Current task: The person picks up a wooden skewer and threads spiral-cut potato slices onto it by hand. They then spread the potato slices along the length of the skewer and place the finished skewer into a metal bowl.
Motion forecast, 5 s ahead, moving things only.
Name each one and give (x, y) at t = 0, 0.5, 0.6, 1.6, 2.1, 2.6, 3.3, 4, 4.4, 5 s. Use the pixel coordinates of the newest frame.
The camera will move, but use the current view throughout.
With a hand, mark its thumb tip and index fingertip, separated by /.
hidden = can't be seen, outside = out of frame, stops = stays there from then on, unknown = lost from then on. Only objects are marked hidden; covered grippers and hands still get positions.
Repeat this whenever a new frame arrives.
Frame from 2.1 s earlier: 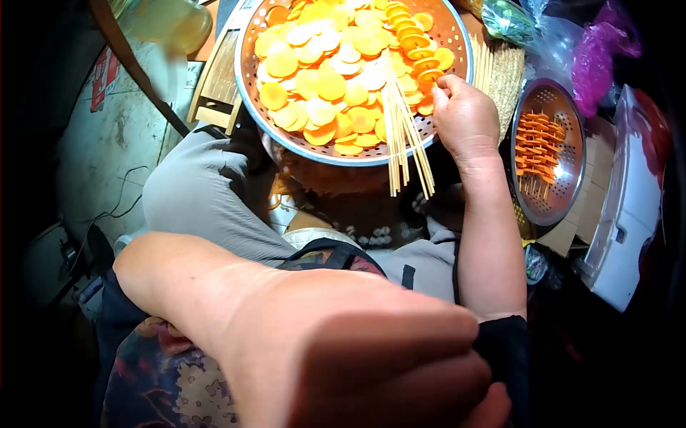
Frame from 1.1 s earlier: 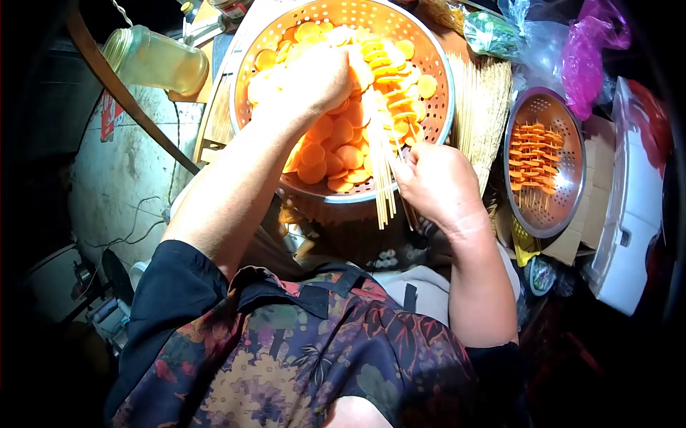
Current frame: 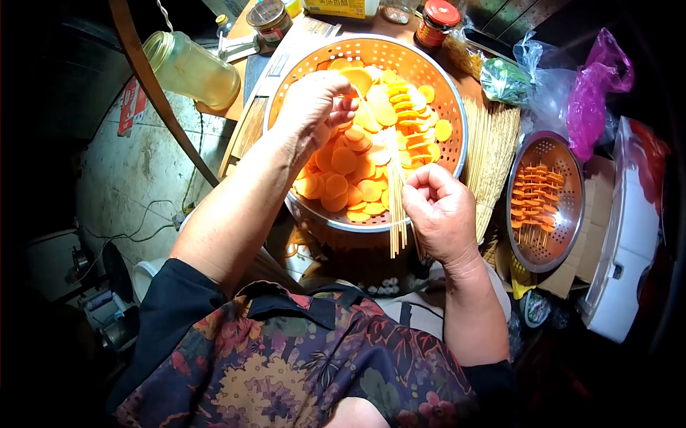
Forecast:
wooden skewer: (389, 150) (403, 153) (407, 155) (439, 124) (409, 138) (373, 136) (406, 120) (440, 117) (436, 123) (394, 143)
round orange slice: (357, 81) (395, 120) (407, 133) (445, 142) (419, 156) (389, 166) (415, 149) (444, 139) (441, 146) (403, 162)
round orange slice: hidden hidden hidden hidden (366, 80) (332, 60) (411, 125) (439, 115) (436, 121) (392, 140)
left hand: (353, 87)/(347, 84) (389, 122)/(385, 119) (400, 137)/(397, 134) (382, 118)/(374, 102) (369, 84)/(360, 81) (327, 64)/(325, 64) (405, 129)/(403, 121) (373, 78)/(378, 69) (376, 99)/(370, 86) (343, 75)/(341, 73)
right hand: (409, 192)/(412, 193) (412, 181)/(414, 186) (415, 173)/(415, 178) (451, 160)/(447, 154) (426, 176)/(423, 172) (400, 184)/(399, 181) (422, 167)/(419, 165) (447, 157)/(444, 152) (446, 164)/(442, 159) (412, 179)/(407, 176)

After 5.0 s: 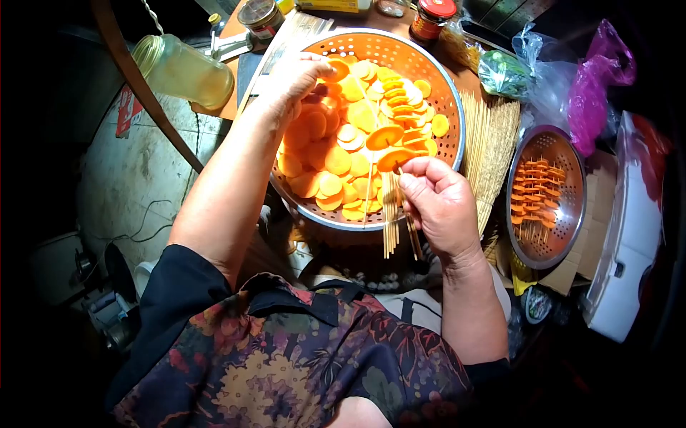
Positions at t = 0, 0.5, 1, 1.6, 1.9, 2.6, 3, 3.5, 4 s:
wooden skewer: (386, 141) (368, 140) (388, 124) (421, 110) (417, 112) (401, 125) (407, 124) (413, 125) (379, 135)
round orange slice: (396, 160) (381, 164) (398, 151) (428, 137) (424, 138) (412, 148) (417, 148) (423, 149) (392, 160)
round orange slice: (384, 138) (367, 140) (389, 124) (421, 111) (417, 112) (401, 124) (407, 124) (413, 125) (379, 136)
round orange slice: (334, 71) (326, 52) (374, 77) (416, 88) (411, 90) (391, 101) (398, 101) (405, 102) (368, 113)
left hand: (334, 72)/(333, 70) (320, 60)/(318, 58) (365, 78)/(364, 73) (348, 79)/(353, 76) (360, 119)/(364, 102) (345, 72)/(341, 67) (328, 80)/(318, 70) (355, 111)/(349, 98) (335, 60)/(333, 57)
right hand: (405, 179)/(401, 175) (391, 181)/(388, 180) (406, 166)/(401, 161) (439, 155)/(429, 147) (436, 157)/(427, 150) (421, 167)/(415, 162) (428, 167)/(421, 162) (434, 169)/(427, 164) (404, 176)/(398, 175)

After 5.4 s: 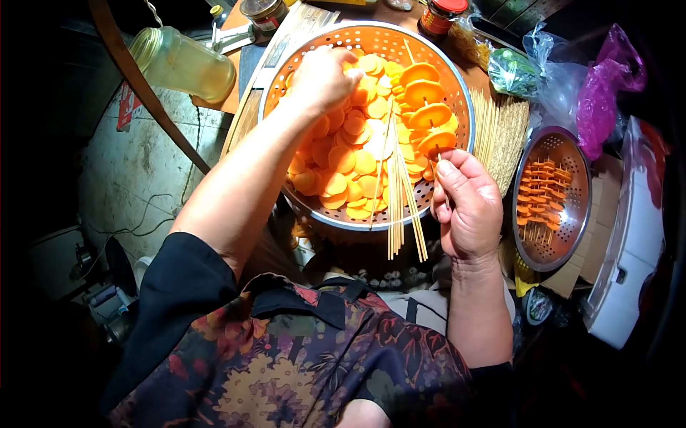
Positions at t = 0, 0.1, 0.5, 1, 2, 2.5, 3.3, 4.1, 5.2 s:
wooden skewer: (429, 116) (430, 116) (425, 122) (387, 131) (404, 127) (429, 115) (420, 120) (381, 134) (389, 132)
round orange slice: (436, 143) (437, 143) (433, 148) (400, 158) (412, 154) (436, 142) (430, 148) (396, 163) (403, 159)
round orange slice: (430, 117) (430, 116) (425, 122) (387, 131) (404, 127) (429, 114) (420, 119) (382, 136) (390, 133)
round orange slice: (423, 94) (424, 94) (418, 98) (375, 106) (395, 102) (423, 90) (412, 96) (370, 111) (381, 108)
round orange slice: (419, 75) (418, 75) (411, 80) (368, 88) (389, 83) (418, 71) (407, 76) (362, 92) (374, 90)
round orange slice: hidden hidden hidden (349, 43) (386, 66) (412, 56) (401, 60) (355, 77) (370, 74)
round orange slice: hidden hidden hidden hidden hidden hidden hidden (345, 48) (371, 60)
left hand: (357, 73)/(351, 60) (362, 90)/(362, 69) (353, 81)/(349, 77) (346, 48)/(341, 42) (375, 64)/(374, 62) (363, 114)/(358, 104) (347, 134)/(350, 119) (338, 52)/(334, 46) (356, 60)/(356, 57)
right hand: (445, 164)/(437, 157) (445, 163)/(438, 158) (442, 169)/(435, 163) (411, 176)/(406, 172) (420, 172)/(415, 168) (447, 162)/(439, 157) (440, 170)/(432, 159) (408, 181)/(403, 177) (411, 178)/(409, 174)

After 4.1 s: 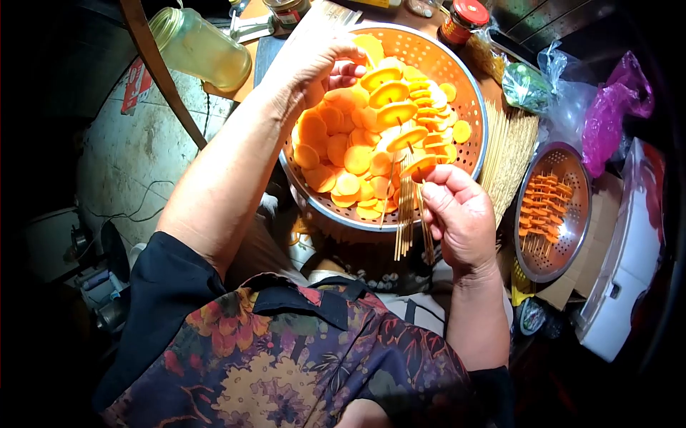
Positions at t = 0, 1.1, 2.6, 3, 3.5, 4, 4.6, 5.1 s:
wooden skewer: (405, 137) (413, 135) (397, 133) (406, 135) (451, 129) (455, 132) (456, 138) (456, 138)
wooden skewer: hidden hidden hidden hidden hidden hidden (394, 175) (417, 164)
round orange slice: (418, 167) (424, 163) (413, 170) (417, 167) (459, 153) (458, 158) stops
round orange slice: (406, 139) (414, 137) (401, 143) (407, 138) (453, 131) (456, 141) stops
round orange slice: (397, 113) (406, 111) (391, 117) (397, 112) (447, 110) (452, 124) stops
round orange slice: (389, 94) (400, 93) (384, 97) (391, 92) (441, 91) (450, 111) stops
round orange slice: (381, 78) (395, 77) (376, 79) (384, 75) (437, 77) (447, 99) stops
round orange slice: (368, 48) (392, 63) (369, 65) (377, 61) (433, 66) (443, 89) stops
left hand: (367, 52)/(361, 46) (384, 62)/(383, 59) (363, 43)/(361, 36) (373, 47)/(371, 52) (370, 46)/(367, 47) (367, 73)/(366, 69) (362, 82)/(361, 75) (390, 102)/(377, 96)
right hand: (428, 185)/(422, 180) (431, 182)/(427, 178) (422, 188)/(416, 180) (425, 185)/(420, 176) (463, 173)/(461, 168) (465, 174)/(471, 172) (385, 203)/(391, 201) (423, 197)/(425, 196)

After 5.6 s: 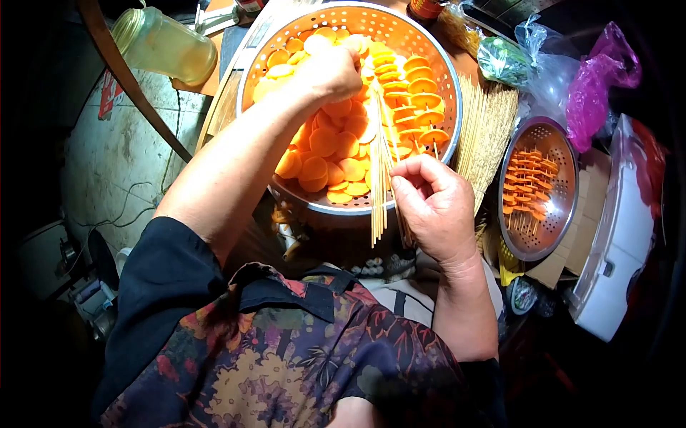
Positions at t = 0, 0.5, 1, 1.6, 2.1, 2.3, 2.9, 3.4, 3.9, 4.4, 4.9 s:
wooden skewer: (386, 144) (379, 138) (379, 139) (373, 143) (344, 130) (345, 130) (376, 130) (396, 113) (408, 111) (415, 105) (408, 107)
round orange slice: hidden hidden hidden (302, 76) (313, 46) (314, 46) (374, 99) (400, 125) (411, 123) (417, 119) (411, 123)
left hand: (350, 77)/(348, 67) (321, 65)/(320, 64) (312, 74)/(310, 64) (304, 69)/(296, 66) (308, 51)/(304, 44) (310, 52)/(307, 46) (370, 97)/(364, 93) (385, 112)/(392, 106) (361, 136)/(358, 124) (349, 140)/(351, 123) (346, 130)/(344, 120)
right hand: (401, 182)/(402, 178) (393, 175)/(391, 157) (390, 174)/(389, 155) (383, 181)/(379, 164) (368, 183)/(365, 156) (368, 184)/(365, 155) (390, 162)/(391, 141) (409, 152)/(405, 141) (419, 153)/(416, 139) (426, 149)/(423, 134) (424, 156)/(420, 141)

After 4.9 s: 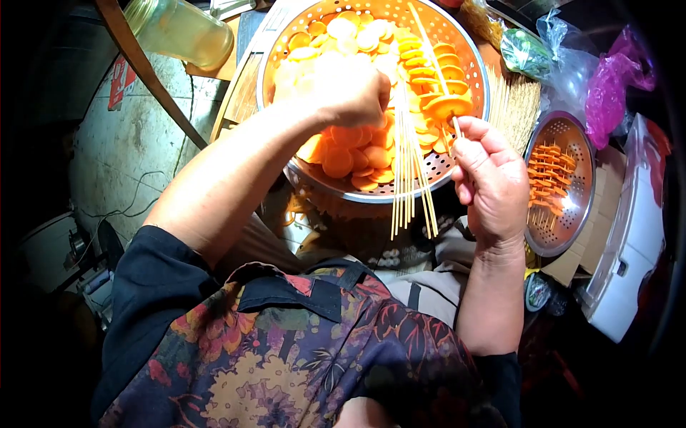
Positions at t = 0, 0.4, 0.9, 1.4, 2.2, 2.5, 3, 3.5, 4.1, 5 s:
wooden skewer: (445, 91) (404, 106) (399, 105) (405, 107) (435, 94) (457, 87) (458, 87) (438, 87) (401, 94) (431, 87)
round orange slice: (447, 107) (414, 126) (412, 131) (416, 133) (439, 110) (460, 104) (461, 107) (445, 111) (414, 123) (437, 111)
round orange slice: hidden (356, 14) (352, 15) (362, 20) (437, 83) (455, 78) (456, 80) (437, 84) (401, 94) (430, 84)
round orange slice: hidden hidden hidden hidden hidden hidden hidden (379, 66) (351, 2) (424, 62)
left hand: (375, 115)/(371, 104) (355, 21)/(349, 18) (352, 22)/(348, 18) (358, 23)/(356, 20) (424, 84)/(425, 76) (377, 41)/(377, 38) (378, 71)/(380, 62) (367, 65)/(365, 62) (347, 5)/(345, 5) (417, 65)/(414, 61)
right hand: (461, 142)/(455, 126) (430, 159)/(425, 141) (427, 163)/(423, 145) (432, 164)/(427, 146) (451, 140)/(445, 125) (471, 137)/(466, 120) (473, 138)/(466, 122) (459, 144)/(452, 127) (431, 155)/(426, 137) (448, 140)/(443, 126)

